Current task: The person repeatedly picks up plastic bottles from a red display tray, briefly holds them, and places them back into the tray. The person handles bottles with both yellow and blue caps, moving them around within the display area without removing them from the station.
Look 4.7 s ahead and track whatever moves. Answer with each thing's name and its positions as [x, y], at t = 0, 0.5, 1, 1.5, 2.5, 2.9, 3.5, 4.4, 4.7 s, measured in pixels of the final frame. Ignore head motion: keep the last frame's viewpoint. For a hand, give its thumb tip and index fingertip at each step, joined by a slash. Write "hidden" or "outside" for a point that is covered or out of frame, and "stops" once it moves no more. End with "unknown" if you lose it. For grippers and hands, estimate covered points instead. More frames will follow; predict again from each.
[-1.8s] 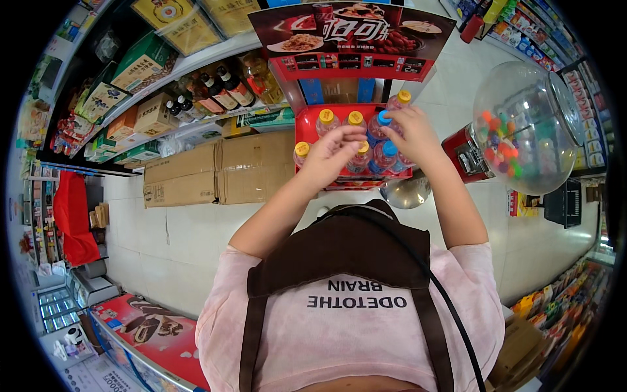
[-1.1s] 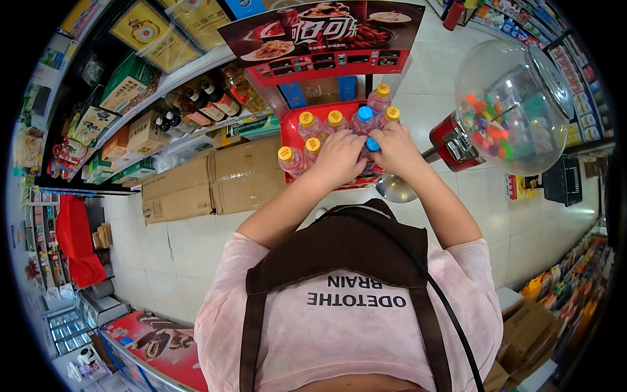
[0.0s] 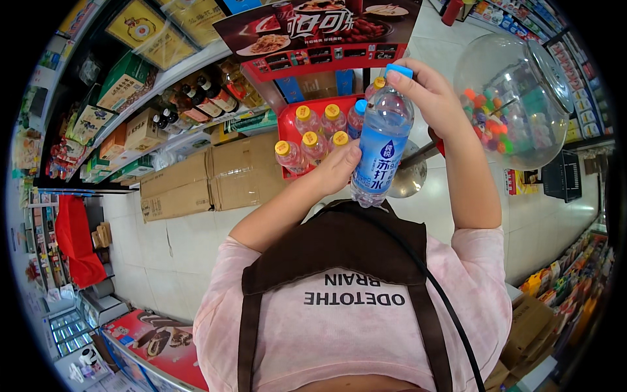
blue-capped bottle with blue label: [383, 137] [378, 145] [380, 141] [374, 143] [367, 145] stops
blue-capped bottle with blue label: [357, 118] [357, 118] [357, 118] [357, 118] [357, 118] [357, 118] [360, 116] [362, 106] [375, 88]
left hand: [358, 147]/[385, 144] [353, 147]/[381, 151] [356, 145]/[384, 140] [350, 139]/[363, 127] [355, 140]/[366, 132] [357, 140]/[367, 134] [348, 95]/[357, 96] [345, 102]/[351, 90] [341, 110]/[350, 100]
right hand: [388, 76]/[384, 76] [380, 73]/[376, 80] [382, 92]/[379, 90] [382, 139]/[384, 119] [375, 147]/[372, 130] [377, 147]/[372, 130] [372, 114]/[375, 96] [366, 100]/[371, 82] [385, 66]/[394, 46]

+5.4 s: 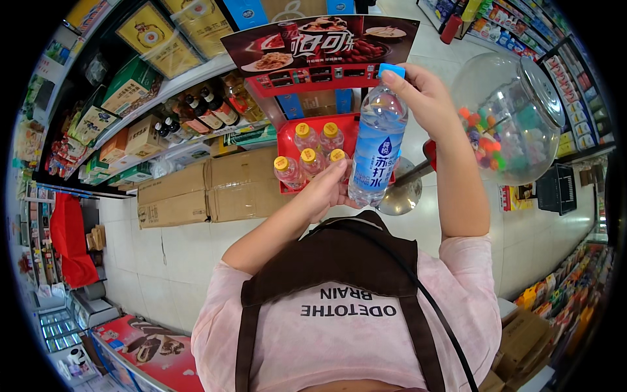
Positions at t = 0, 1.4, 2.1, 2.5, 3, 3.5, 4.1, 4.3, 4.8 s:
blue-capped bottle with blue label: [378, 140] [371, 111] [361, 115] [359, 127] [357, 134] stops
blue-capped bottle with pale blue label: [386, 158] [386, 158] [386, 158] [386, 158] [386, 158] [386, 158] [386, 158] [395, 153] [399, 157]
left hand: [345, 157]/[366, 163] [343, 133]/[346, 115] [343, 125]/[344, 112] unknown
right hand: [383, 75]/[383, 81] [376, 81]/[383, 74] [361, 104]/[369, 89] [359, 119]/[366, 107] [358, 133]/[363, 121] [361, 137]/[363, 124] [390, 139]/[393, 127] [393, 161]/[398, 146] [393, 162]/[394, 146]

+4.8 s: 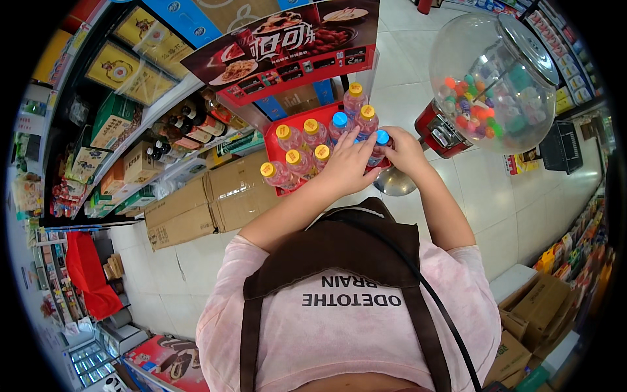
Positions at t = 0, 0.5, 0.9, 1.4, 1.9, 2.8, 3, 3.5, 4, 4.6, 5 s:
blue-capped bottle with pale blue label: [377, 148] [393, 140] [411, 152] [400, 165] [399, 165] [400, 160] [394, 156] [385, 145] [378, 148] stops
left hand: [377, 170]/[374, 133] [385, 168]/[378, 126] [379, 153]/[403, 155] [378, 170]/[394, 177] [378, 171]/[393, 180] [381, 171]/[387, 164] [382, 168]/[382, 153] [383, 175]/[373, 154] [384, 179]/[376, 151] [374, 158]/[380, 143] [357, 106]/[360, 107]
right hand: [383, 148]/[381, 131] [395, 136]/[405, 115] [413, 106]/[416, 102] [399, 111]/[400, 117] [401, 115]/[402, 123] [401, 137]/[405, 130] [393, 157]/[399, 143] [386, 149]/[391, 133] [378, 152]/[382, 138] [380, 136]/[384, 125] [365, 124]/[368, 109]

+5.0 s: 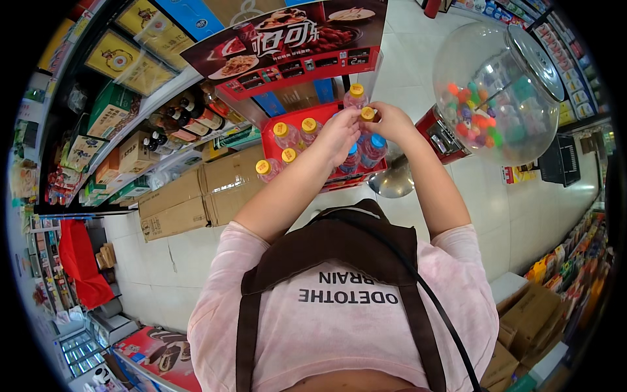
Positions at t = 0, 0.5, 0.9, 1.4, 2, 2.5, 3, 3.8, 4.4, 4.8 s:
yellow-capped bottle with blue label: [364, 123] [366, 119] [384, 95] [391, 125] [383, 133] [380, 134] [383, 112] [368, 105] [367, 123] [367, 124]
left hand: [357, 108]/[360, 108] [352, 114]/[353, 107] [351, 111]/[360, 104] [363, 139]/[383, 151] [357, 153]/[376, 165] [355, 155]/[373, 167] [344, 129]/[357, 123] [349, 101]/[356, 97] [363, 111]/[361, 106] [362, 106]/[364, 106]
right hand: [363, 126]/[368, 111] [368, 114]/[371, 101] [393, 77]/[395, 59] [396, 57]/[395, 62] [382, 60]/[384, 74] [379, 64]/[382, 76] [396, 66]/[396, 59] [366, 92]/[375, 78] [365, 118]/[367, 106] [364, 120]/[367, 107]

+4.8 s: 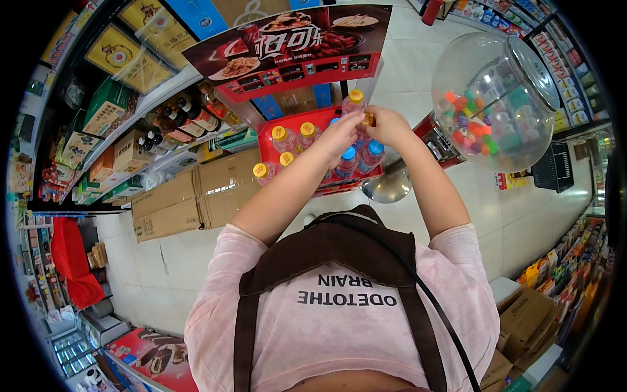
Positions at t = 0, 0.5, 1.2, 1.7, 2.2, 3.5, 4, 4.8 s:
yellow-capped bottle with blue label: [353, 105] [353, 105] [350, 87] [365, 98] [358, 139] [337, 91] [345, 90] [352, 106]
left hand: [362, 112]/[362, 112] [351, 108]/[340, 93] [339, 95]/[334, 86] [336, 100]/[365, 108] [338, 139]/[370, 147] [321, 99]/[333, 90] [324, 92]/[333, 86] [313, 132]/[328, 121]
right hand: [362, 126]/[365, 113] [354, 104]/[364, 91] [354, 75]/[364, 61] [380, 36]/[379, 28] [357, 63]/[362, 67] [348, 62]/[356, 36] [345, 74]/[353, 61] [349, 101]/[358, 89]

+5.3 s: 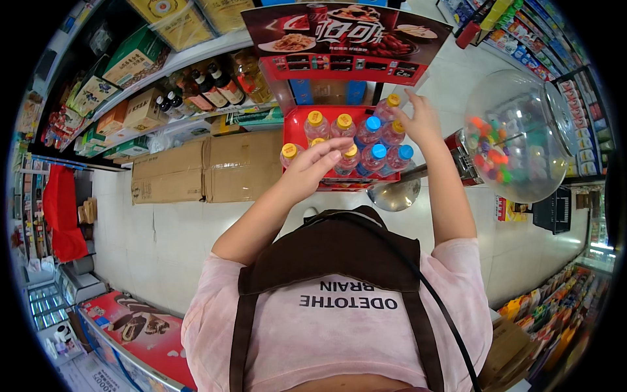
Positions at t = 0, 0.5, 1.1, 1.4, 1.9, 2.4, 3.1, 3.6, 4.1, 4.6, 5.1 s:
yellow-capped bottle with pink label: [291, 158] [291, 158] [291, 158] [291, 158] [288, 162] [289, 162] [281, 153] [282, 137] [281, 139] stops
left hand: [335, 152]/[348, 141] [291, 166]/[302, 157] [266, 162]/[277, 154] [266, 162]/[275, 153] [272, 165]/[281, 158] [289, 169]/[287, 149] [288, 177]/[281, 150] [297, 191]/[291, 158] [293, 196]/[289, 169] stops
right hand: [396, 109]/[406, 93] [357, 186]/[356, 176] [308, 197]/[307, 189] [307, 174]/[306, 164] [298, 163]/[297, 144] [298, 164]/[299, 145] [277, 150]/[281, 127] [264, 110]/[274, 92] [269, 91]/[280, 83] [272, 90]/[281, 83] [272, 104]/[283, 91]

